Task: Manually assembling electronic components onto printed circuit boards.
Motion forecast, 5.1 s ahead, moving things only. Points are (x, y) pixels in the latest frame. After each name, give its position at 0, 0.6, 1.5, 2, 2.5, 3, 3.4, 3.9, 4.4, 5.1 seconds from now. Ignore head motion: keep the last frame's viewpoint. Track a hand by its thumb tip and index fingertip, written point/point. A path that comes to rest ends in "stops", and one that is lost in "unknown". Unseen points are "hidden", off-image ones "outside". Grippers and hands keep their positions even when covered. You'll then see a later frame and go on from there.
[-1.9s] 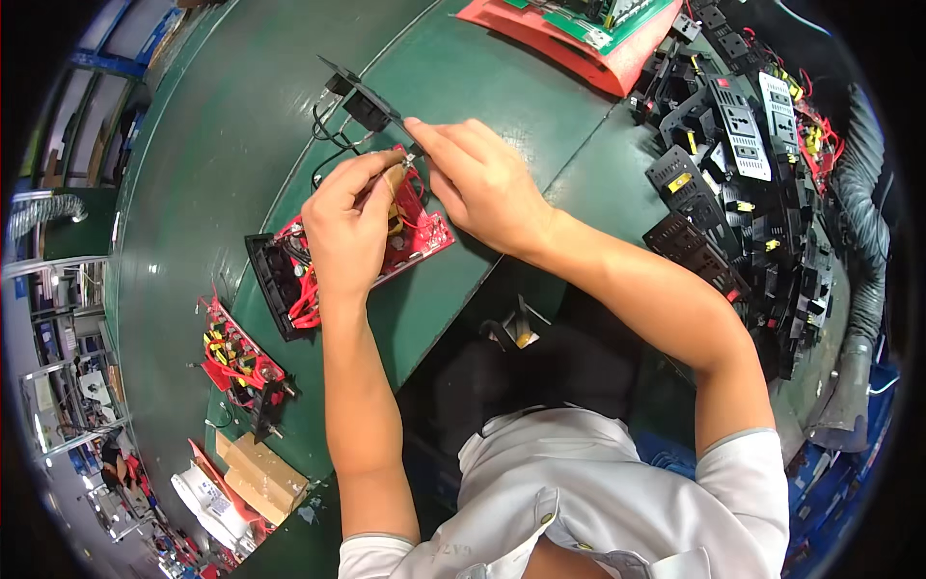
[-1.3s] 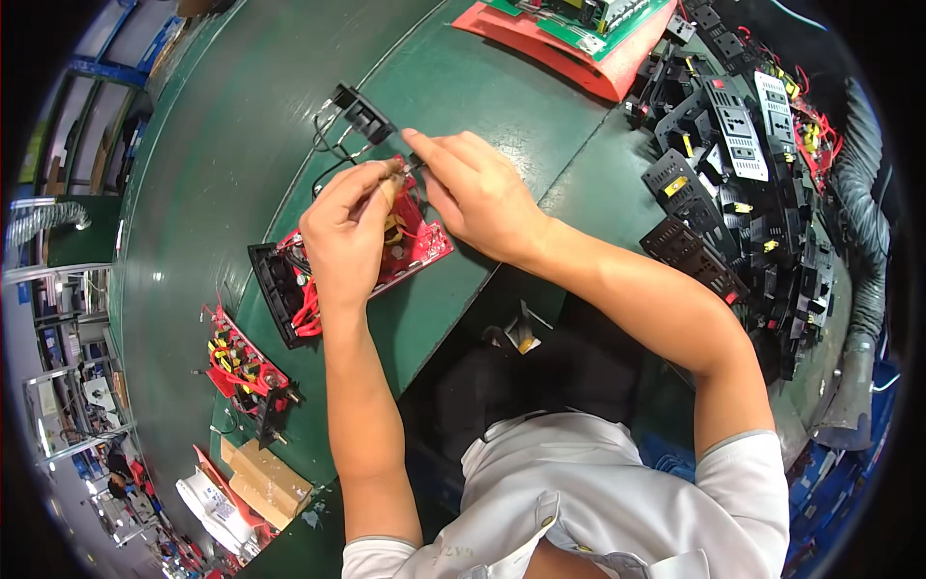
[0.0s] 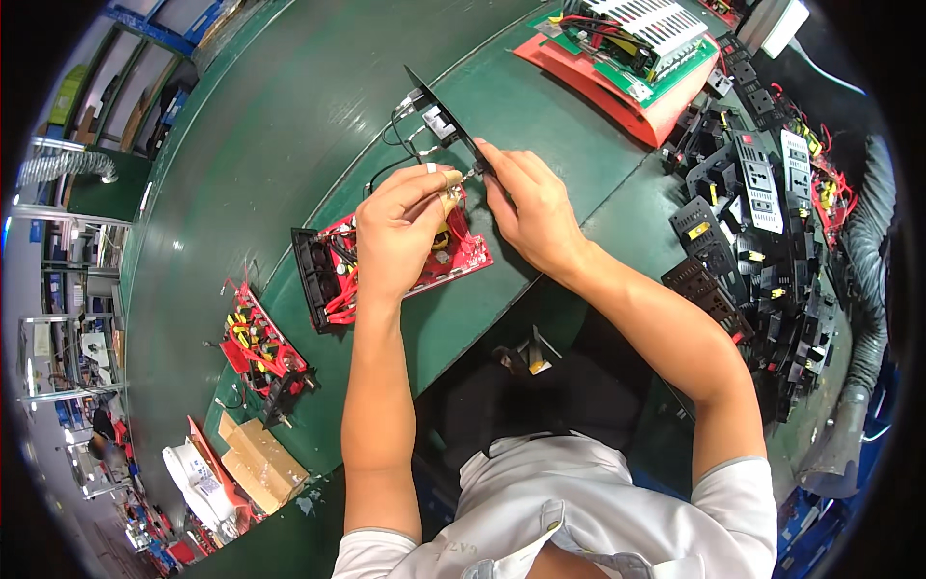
red circuit board assembly: (412, 258) (412, 258) (412, 258) (412, 258) (397, 245) (399, 248) (395, 250) (407, 248) (401, 248) (392, 250)
black socket end panel: (447, 122) (444, 127) (441, 131) (445, 136) (447, 135) (480, 120) (496, 111) (441, 126) (431, 128) (443, 136)
left hand: (449, 195)/(453, 174) (443, 197)/(447, 178) (445, 194)/(449, 178) (457, 199)/(451, 175) (327, 272)/(296, 228) (352, 254)/(322, 218) (362, 256)/(332, 215) (336, 265)/(312, 226) (331, 268)/(308, 227) (326, 276)/(303, 234)
right hand: (490, 180)/(478, 140) (490, 184)/(474, 142) (485, 191)/(468, 147) (483, 181)/(477, 153) (488, 162)/(493, 145) (561, 137)/(554, 127) (586, 135)/(585, 122) (514, 171)/(518, 152) (507, 168)/(507, 147) (500, 162)/(502, 146)

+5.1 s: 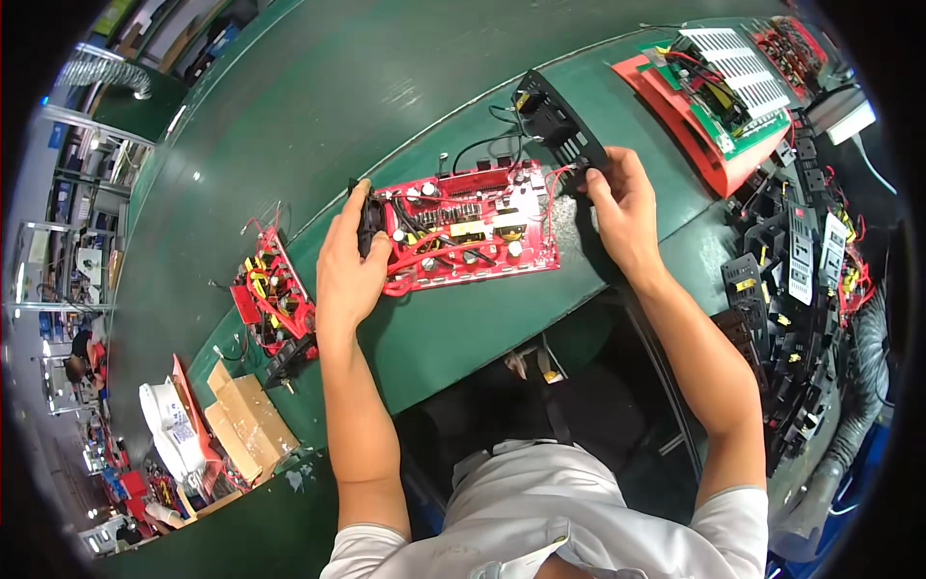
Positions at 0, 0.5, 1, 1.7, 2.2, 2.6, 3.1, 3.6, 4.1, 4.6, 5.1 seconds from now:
black socket end panel: (560, 127) (555, 128) (531, 116) stops
red-black jumper wire with white connectors: hidden hidden (385, 131) (452, 148) (483, 152) (465, 166) (452, 163) (451, 170) (455, 177) (469, 195) (497, 199)
left hand: (376, 234)/(360, 183) (454, 211)/(429, 191) (372, 167)/(382, 151) (426, 175)/(431, 165) (451, 177)/(449, 166) (451, 169)/(454, 158) (431, 163)/(441, 143) (445, 189)/(447, 165) (457, 188)/(449, 165) (469, 213)/(460, 176) (465, 209)/(476, 184)
right hand: (587, 170)/(592, 154) (587, 166)/(593, 149) (558, 300)/(564, 278) (537, 422)/(562, 419) (533, 412)/(531, 392) (486, 170)/(481, 157) (461, 168)/(459, 183) (466, 146)/(465, 148) (463, 162)/(468, 168) (492, 174)/(488, 185) (518, 171)/(524, 168)

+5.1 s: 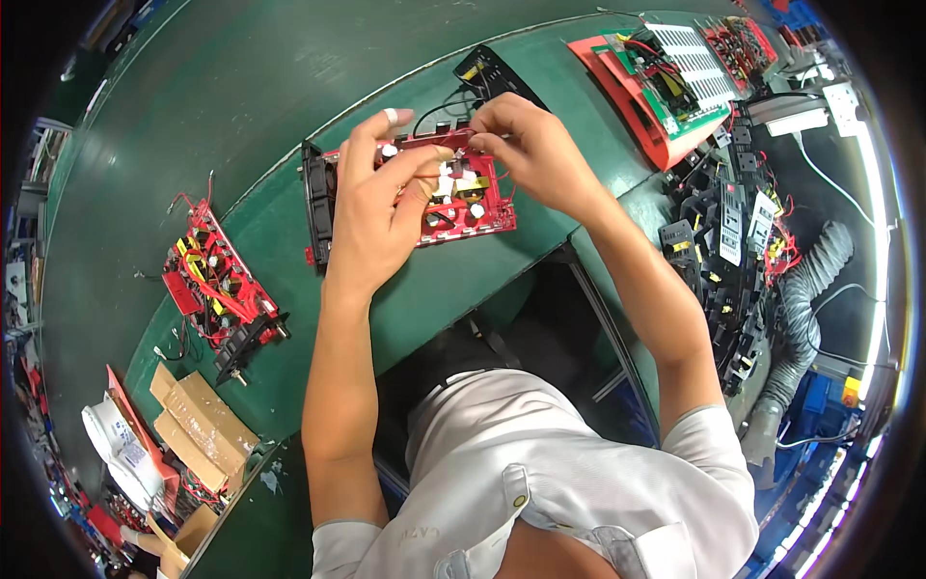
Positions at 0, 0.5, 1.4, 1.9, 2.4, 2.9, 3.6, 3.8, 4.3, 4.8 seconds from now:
red-black jumper wire with white connectors: (454, 164) (457, 198) (462, 197) (461, 194) (453, 170) (463, 174) (421, 193) (417, 196) (424, 201) (437, 193)
left hand: (426, 174)/(439, 149) (444, 207)/(449, 179) (434, 209)/(452, 181) (437, 205)/(453, 175) (444, 183)/(447, 165) (447, 186)/(444, 168) (416, 225)/(395, 170) (430, 222)/(400, 162) (432, 222)/(410, 176) (423, 218)/(411, 155)
right hand: (474, 137)/(479, 134) (476, 164)/(471, 150) (490, 171)/(467, 159) (485, 166)/(467, 156) (475, 158)/(460, 143) (481, 123)/(469, 106) (425, 183)/(423, 179) (424, 187)/(417, 185) (435, 193)/(429, 193) (449, 189)/(451, 194)

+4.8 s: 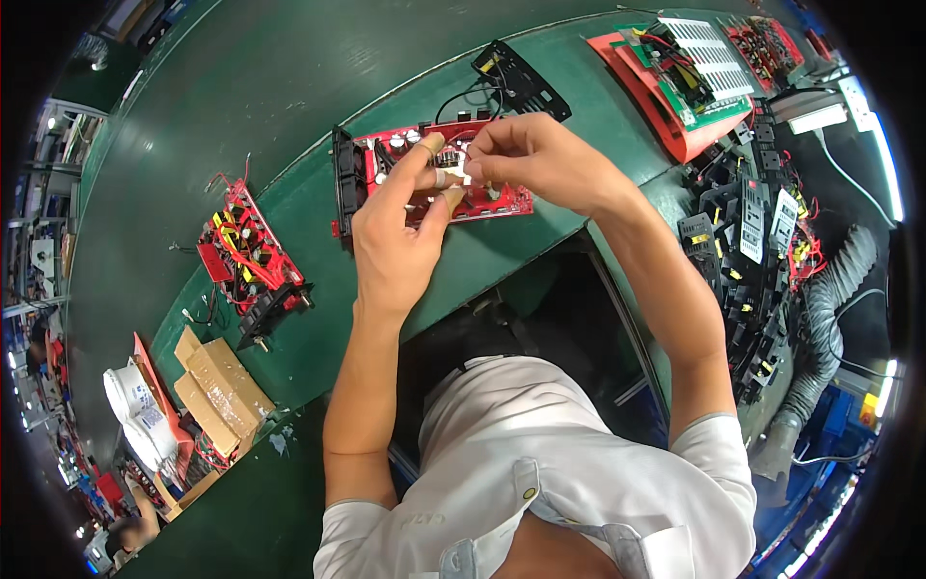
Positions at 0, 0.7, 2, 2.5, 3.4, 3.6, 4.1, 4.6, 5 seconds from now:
red-black jumper wire with white connectors: (457, 175) (476, 151) (479, 154) (476, 152) (477, 153) (474, 152) (475, 152) (473, 150) (484, 150)
left hand: (444, 198)/(433, 139) (468, 170)/(465, 151) (491, 203)/(460, 161) (495, 199)/(461, 161) unknown
right hand: (468, 171)/(471, 176) (488, 146)/(489, 140) (507, 167)/(497, 150) unknown

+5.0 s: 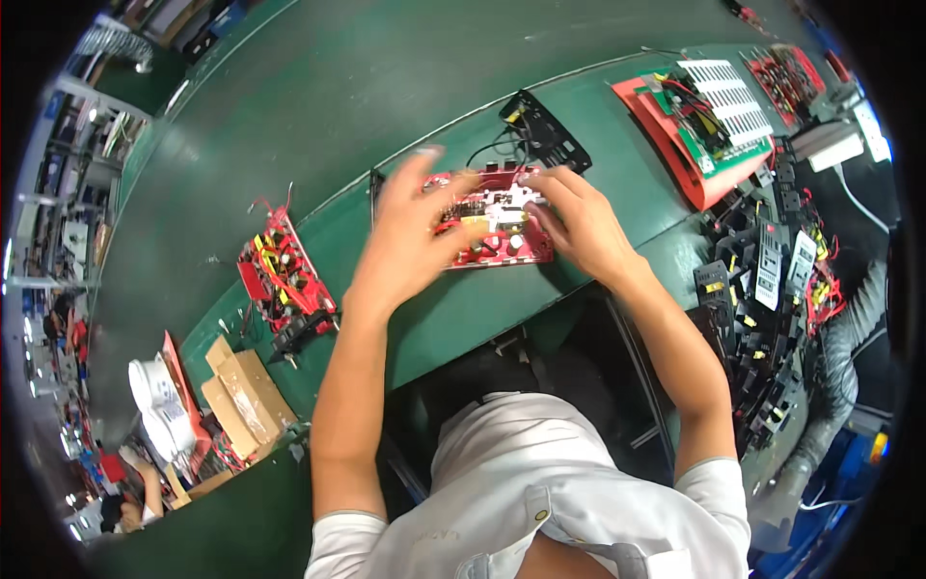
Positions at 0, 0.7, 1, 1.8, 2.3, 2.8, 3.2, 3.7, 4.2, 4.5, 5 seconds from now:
red circuit board assembly: (470, 220) (351, 120) (255, 181) stops
black socket end panel: (546, 132) (400, 51) (287, 107) stops
black socket end panel: (802, 263) (802, 263) (802, 263) (858, 263) (656, 175) (639, 172) (595, 198) (622, 161) (622, 168) (626, 162) (630, 168)
red circuit board assembly: (287, 282) (287, 282) (287, 282) (287, 282) (287, 282) (287, 282) (291, 260) (327, 208) (423, 213) (438, 216) (456, 209)
left hand: (478, 224)/(462, 172) (305, 128)/(306, 106) (230, 112)/(208, 100) (419, 107)/(414, 62) (615, 212)/(596, 146) (344, 225)/(276, 196) (286, 295)/(254, 296) (299, 271)/(245, 243) (345, 224)/(313, 161) (357, 197)/(339, 152) (507, 132)/(518, 121)
right hand: (534, 206)/(528, 183) (640, 312)/(644, 288) (773, 278)/(790, 260) (883, 274)/(885, 241) (676, 164)/(661, 110) (635, 172)/(635, 150) (585, 199)/(605, 153) (607, 169)/(615, 145) (609, 170)/(612, 148) (617, 169)/(615, 152) (630, 164)/(617, 152)

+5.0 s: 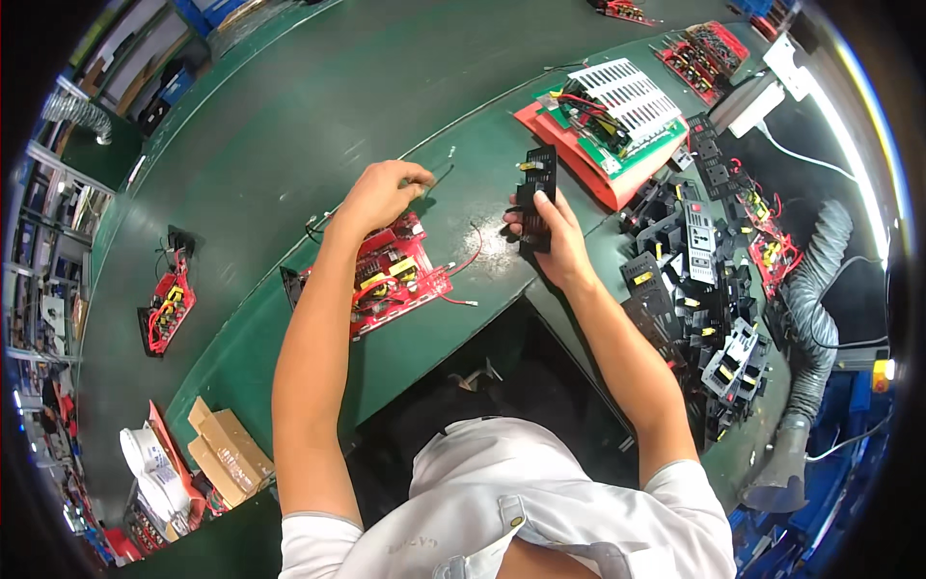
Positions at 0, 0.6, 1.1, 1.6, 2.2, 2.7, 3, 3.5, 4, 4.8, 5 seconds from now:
black socket end panel: (538, 197) (463, 178) (458, 183) (457, 182) (450, 178) stops
left hand: (417, 191)/(427, 176) (423, 188)/(429, 174) (421, 186)/(427, 180) (385, 152)/(374, 129) (380, 145)/(392, 141) (396, 161)/(399, 162) (406, 171)/(405, 173) stops
right hand: (539, 193)/(526, 183) (460, 182)/(445, 170) (440, 198)/(450, 155) (440, 198)/(452, 159) (437, 194)/(441, 161) (441, 195)/(444, 160) (445, 191)/(440, 164) (440, 199)/(439, 164) stops

